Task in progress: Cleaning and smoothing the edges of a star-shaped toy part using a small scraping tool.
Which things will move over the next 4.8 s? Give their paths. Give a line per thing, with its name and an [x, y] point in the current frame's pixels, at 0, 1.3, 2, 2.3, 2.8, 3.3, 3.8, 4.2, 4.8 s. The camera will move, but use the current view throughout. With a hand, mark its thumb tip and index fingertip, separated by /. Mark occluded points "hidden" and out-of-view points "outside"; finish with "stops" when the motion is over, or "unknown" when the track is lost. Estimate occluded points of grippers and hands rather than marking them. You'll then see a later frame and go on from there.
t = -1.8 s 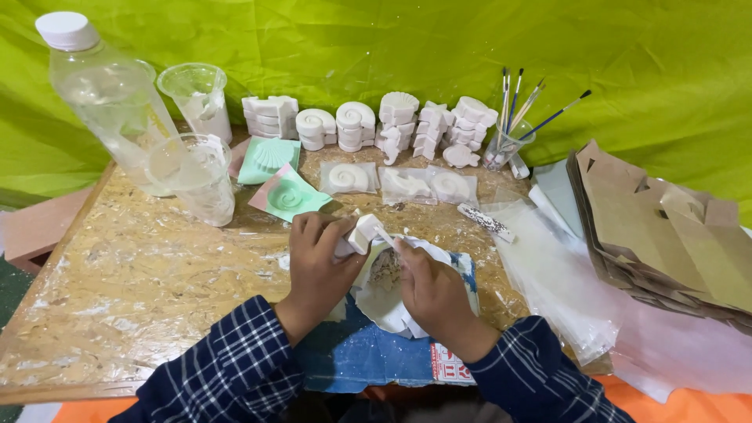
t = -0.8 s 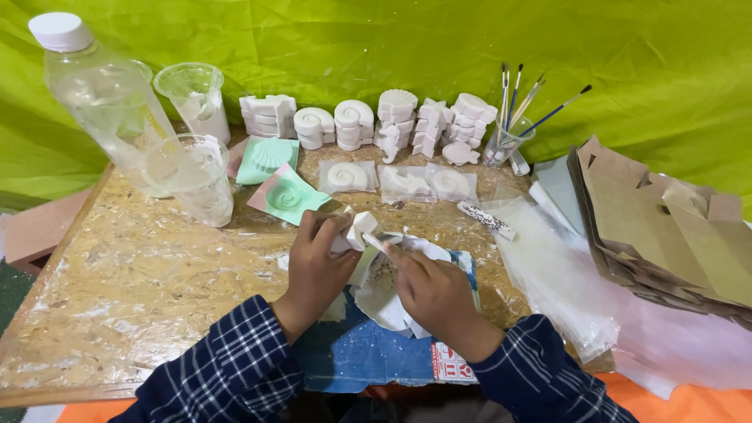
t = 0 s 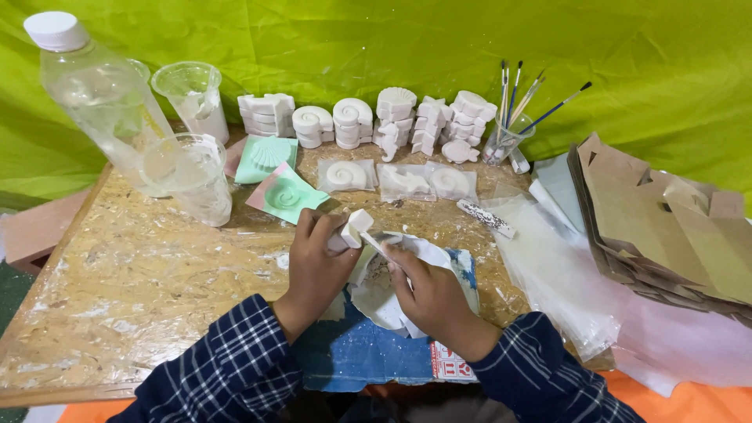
small white scraping tool: [375, 244] [395, 241] [376, 250] [379, 243] [371, 256] [397, 230] [390, 243] [399, 229] [388, 246]
left hand: [358, 236]/[344, 222] [365, 238]/[347, 225] [363, 236]/[346, 219] [364, 236]/[345, 220] [369, 235]/[349, 215] [373, 241]/[355, 211] [378, 245]/[363, 209] [365, 245]/[359, 206] [365, 238]/[361, 203]
right hand: [396, 271]/[387, 255] [409, 261]/[399, 240] [397, 274]/[378, 246] [400, 268]/[386, 238] [392, 278]/[377, 255] [409, 250]/[400, 228] [400, 256]/[394, 244] [410, 250]/[406, 232] [401, 267]/[391, 243]

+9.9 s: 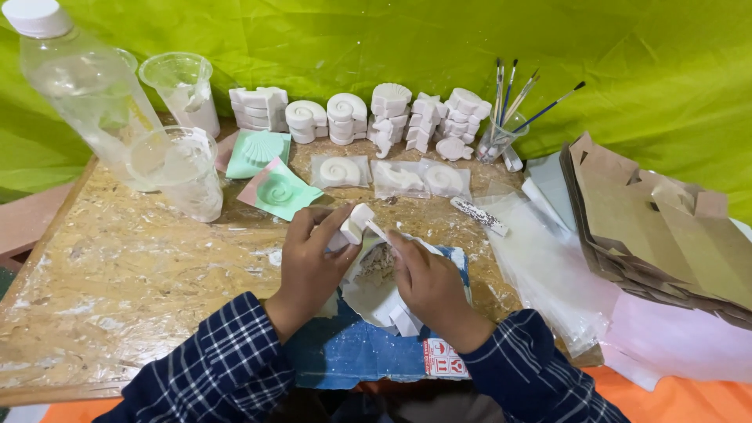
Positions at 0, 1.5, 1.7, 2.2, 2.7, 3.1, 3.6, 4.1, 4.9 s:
white plaster star: [354, 226] [352, 227] [355, 227] [354, 225] [364, 229] [364, 225] [359, 227] [355, 229] [369, 235]
small white scraping tool: [380, 233] [378, 236] [377, 241] [374, 254] [395, 226] [384, 238] [389, 232] [388, 231] [399, 215]
left hand: [356, 234]/[348, 207] [359, 239]/[347, 209] [362, 238]/[350, 208] [370, 238]/[357, 198] [371, 249]/[366, 208] [370, 248]/[359, 207] [373, 250]/[355, 212] [373, 254]/[349, 212] [378, 260]/[363, 214]
right hand: [398, 257]/[390, 237] [397, 258]/[388, 236] [390, 264]/[383, 243] [389, 272]/[377, 253] [407, 246]/[404, 228] [406, 263]/[400, 257] [400, 255]/[400, 256] [398, 252]/[398, 250] [413, 238]/[408, 227]

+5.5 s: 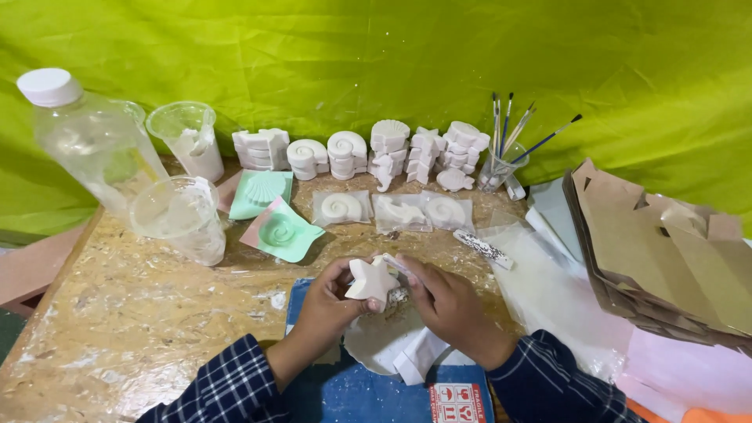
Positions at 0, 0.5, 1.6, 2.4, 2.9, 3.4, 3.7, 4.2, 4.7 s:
white plaster star: [371, 281] [372, 283] [371, 293] [370, 291] [370, 288] [374, 293] stops
small white scraping tool: [396, 266] [393, 269] [381, 303] [385, 304] [390, 296] [398, 288] [390, 300] [400, 291] [386, 303]
left hand: [382, 305]/[371, 265] [383, 311]/[373, 266] [380, 322]/[370, 278] [377, 319]/[363, 278] [375, 313]/[362, 279] [379, 316]/[372, 275] [386, 320]/[369, 282] [386, 322]/[368, 283] [382, 317]/[369, 282]
right hand: [414, 284]/[402, 256] [415, 291]/[398, 265] [405, 326]/[391, 301] [406, 321]/[392, 303] [408, 317]/[396, 294] [416, 305]/[406, 279] [409, 317]/[395, 290] [415, 309]/[403, 281] [408, 316]/[394, 301]

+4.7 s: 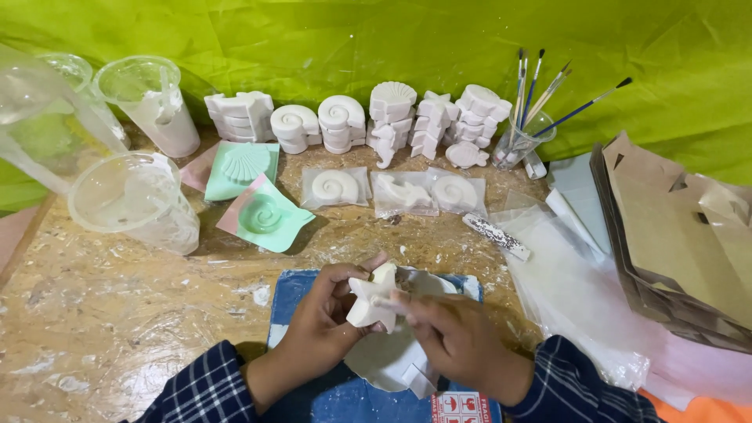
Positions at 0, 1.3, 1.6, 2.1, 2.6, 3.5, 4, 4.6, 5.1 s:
small white scraping tool: [388, 303] [384, 310] [381, 317] [385, 304] [402, 290] [385, 322] [384, 320] [385, 321] [382, 334]
right hand: [412, 318]/[397, 301] [409, 328]/[398, 304] [408, 332]/[394, 309] [415, 322]/[400, 297] [421, 310]/[407, 282] [410, 333]/[394, 307] [408, 335]/[392, 309] [409, 333]/[396, 308] [410, 339]/[391, 317]

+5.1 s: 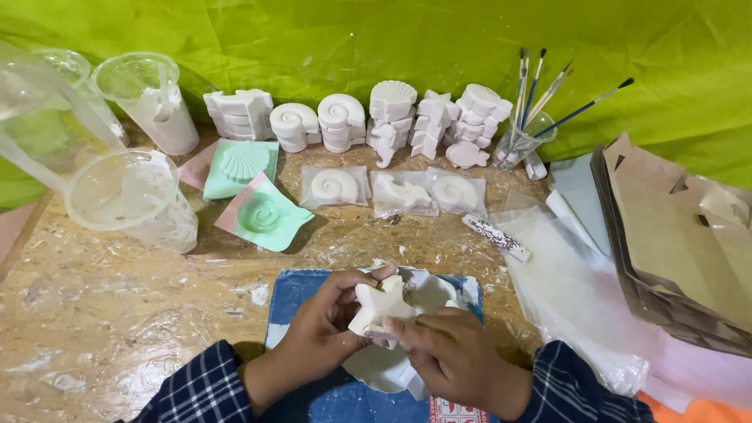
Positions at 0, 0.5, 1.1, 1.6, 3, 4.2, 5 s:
white plaster star: [380, 308] [378, 307] [378, 309] [379, 307] [373, 304] [374, 304] [362, 290]
small white scraping tool: [381, 334] [386, 319] [391, 315] [385, 321] [401, 289] [385, 317] [395, 305]
left hand: [383, 339]/[375, 287] [383, 337]/[381, 270] [379, 336]/[383, 269] [385, 339]/[379, 280] [380, 332]/[360, 280] [375, 331]/[364, 286] [372, 322]/[344, 278]
right hand: [409, 339]/[389, 318] [411, 332]/[400, 308] [413, 326]/[400, 305] [408, 335]/[393, 309] [420, 306]/[406, 278] [410, 335]/[399, 310] [417, 320]/[404, 292]

